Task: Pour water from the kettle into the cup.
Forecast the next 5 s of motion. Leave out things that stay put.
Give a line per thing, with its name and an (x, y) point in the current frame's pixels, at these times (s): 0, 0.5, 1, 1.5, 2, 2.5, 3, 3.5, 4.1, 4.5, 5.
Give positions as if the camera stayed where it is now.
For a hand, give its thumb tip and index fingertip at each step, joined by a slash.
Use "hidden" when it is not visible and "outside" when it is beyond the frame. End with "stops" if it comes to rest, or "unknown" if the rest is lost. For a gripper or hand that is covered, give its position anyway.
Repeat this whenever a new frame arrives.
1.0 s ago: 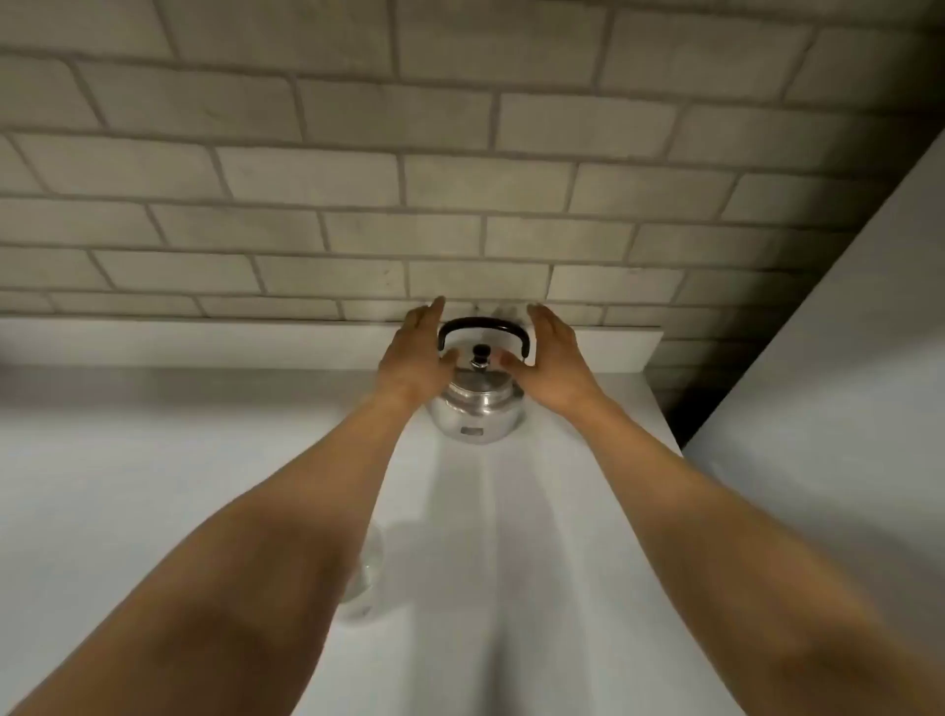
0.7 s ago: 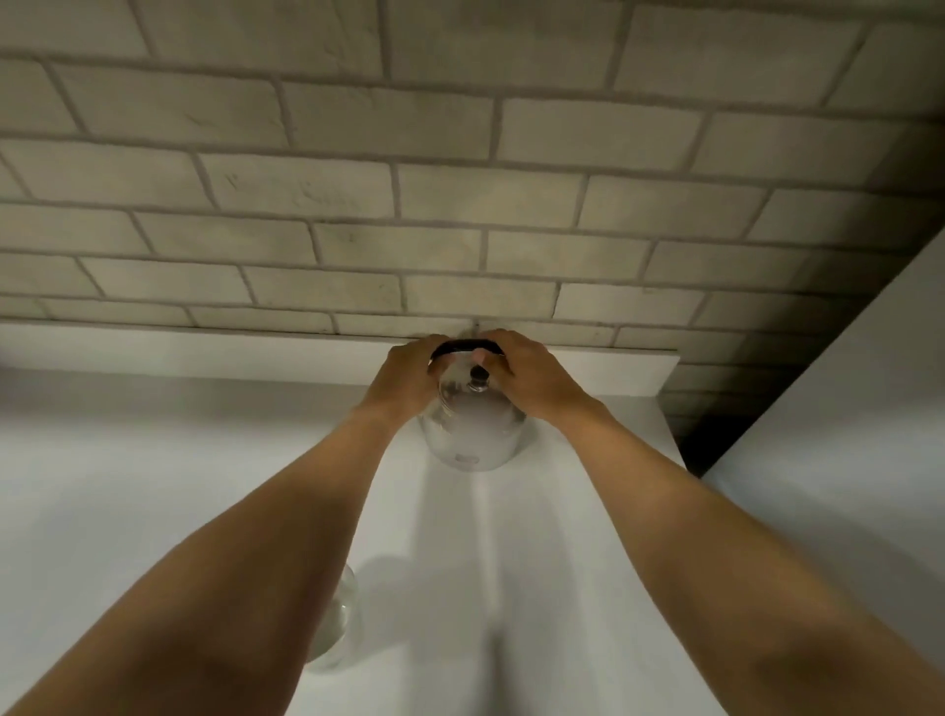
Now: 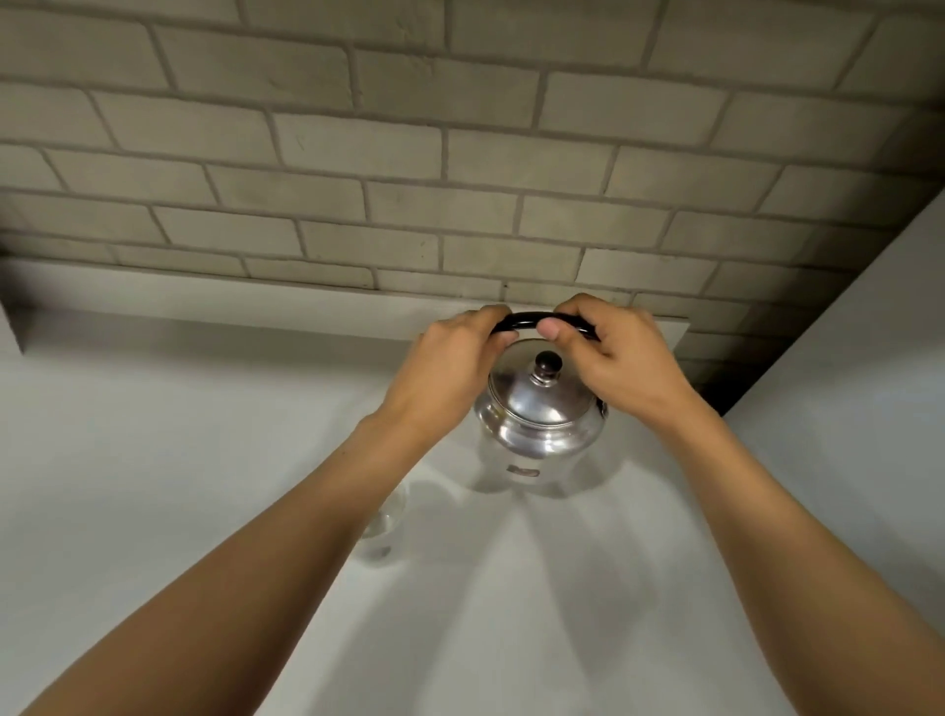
silver kettle with black handle: (539, 410) (548, 552) (526, 575) (531, 547) (529, 522) (541, 514) (545, 507) (555, 500) (554, 496) (554, 494) (545, 491)
left hand: (508, 330)/(510, 321) (521, 612)/(504, 523) (515, 616)/(497, 524) (506, 564)/(485, 490) (497, 537)/(468, 471) (505, 527)/(474, 461) (504, 522)/(475, 457) (508, 517)/(474, 454) (507, 512)/(471, 447) stops
right hand: (547, 320)/(549, 330) (550, 448)/(555, 454) (507, 478)/(515, 482) (436, 438)/(463, 427) (392, 431)/(410, 417) (379, 427)/(399, 417) (365, 430)/(388, 420) (369, 426)/(399, 417) (365, 421)/(397, 412) (364, 419)/(402, 407) (356, 426)/(401, 417)

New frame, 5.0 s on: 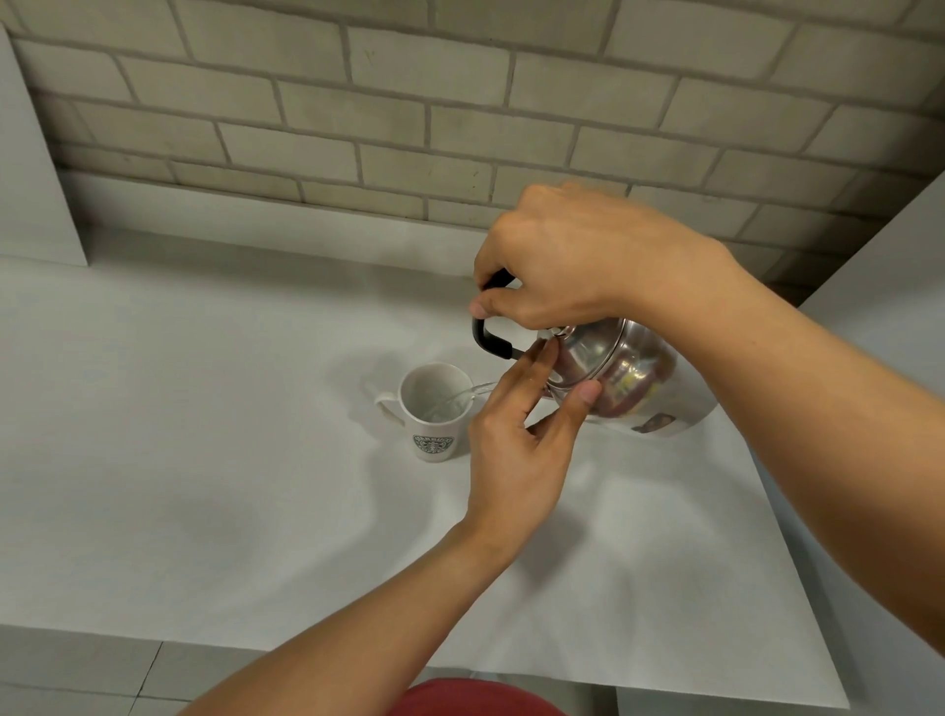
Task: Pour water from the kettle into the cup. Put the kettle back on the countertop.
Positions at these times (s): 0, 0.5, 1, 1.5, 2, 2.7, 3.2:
silver kettle with black handle: (622, 368) (613, 369) (592, 397) (615, 421) (605, 356) (557, 292) (552, 291)
left hand: (585, 380)/(550, 334) (579, 383)/(545, 337) (573, 406)/(549, 356) (589, 341)/(586, 294) (576, 280)/(580, 269) (538, 236)/(549, 227) (539, 241)/(541, 230)
right hand: (466, 300)/(499, 300) (459, 304)/(484, 300) (522, 291)/(519, 286) (637, 328)/(626, 317) (682, 311)/(670, 278) (605, 253)/(593, 257) (598, 256)/(587, 251)

